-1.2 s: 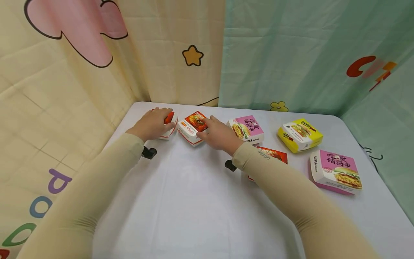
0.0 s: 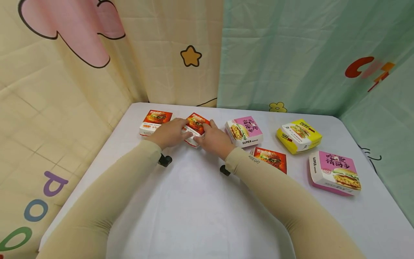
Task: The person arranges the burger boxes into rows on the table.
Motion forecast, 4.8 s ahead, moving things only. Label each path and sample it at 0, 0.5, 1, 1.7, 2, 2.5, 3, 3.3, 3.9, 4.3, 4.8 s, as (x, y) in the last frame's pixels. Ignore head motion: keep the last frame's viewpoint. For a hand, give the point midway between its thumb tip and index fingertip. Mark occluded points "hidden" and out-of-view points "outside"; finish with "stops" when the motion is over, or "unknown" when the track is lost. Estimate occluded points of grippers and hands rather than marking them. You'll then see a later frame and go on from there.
red and white burger box: (195, 128) (196, 129) (196, 132) (194, 135) (193, 136) (192, 139) (190, 143) (189, 144) (188, 148) stops
left hand: (188, 128) (189, 131) (189, 132) (186, 135) (186, 136) (186, 135) (186, 138) (184, 140) (182, 143) stops
right hand: (197, 132) (198, 133) (198, 135) (197, 138) (197, 139) (197, 142) (195, 145) (195, 146) (193, 149) stops

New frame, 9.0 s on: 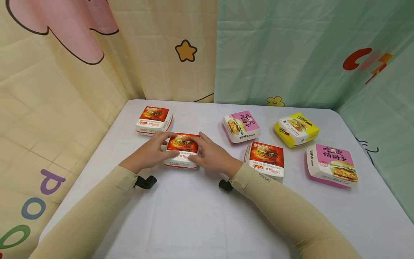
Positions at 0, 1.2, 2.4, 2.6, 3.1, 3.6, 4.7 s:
red and white burger box: (154, 120) (154, 121) (164, 120) (166, 120) (172, 118) (179, 118) (188, 121)
left hand: (176, 145) (145, 115) (157, 116) (160, 116) (166, 116) (171, 117) (179, 120)

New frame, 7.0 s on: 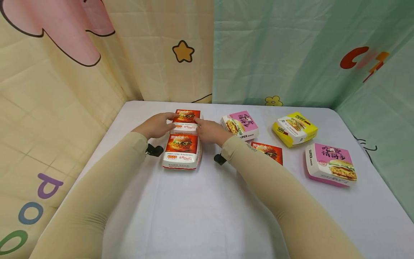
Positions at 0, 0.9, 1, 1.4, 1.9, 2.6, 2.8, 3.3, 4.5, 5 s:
left hand: (175, 121) (175, 121) (175, 121) (175, 121) (173, 120) (177, 109) (182, 109) (197, 113) (222, 121) (228, 115)

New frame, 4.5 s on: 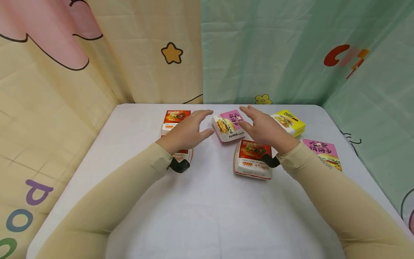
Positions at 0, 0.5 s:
left hand: (212, 121) (218, 114)

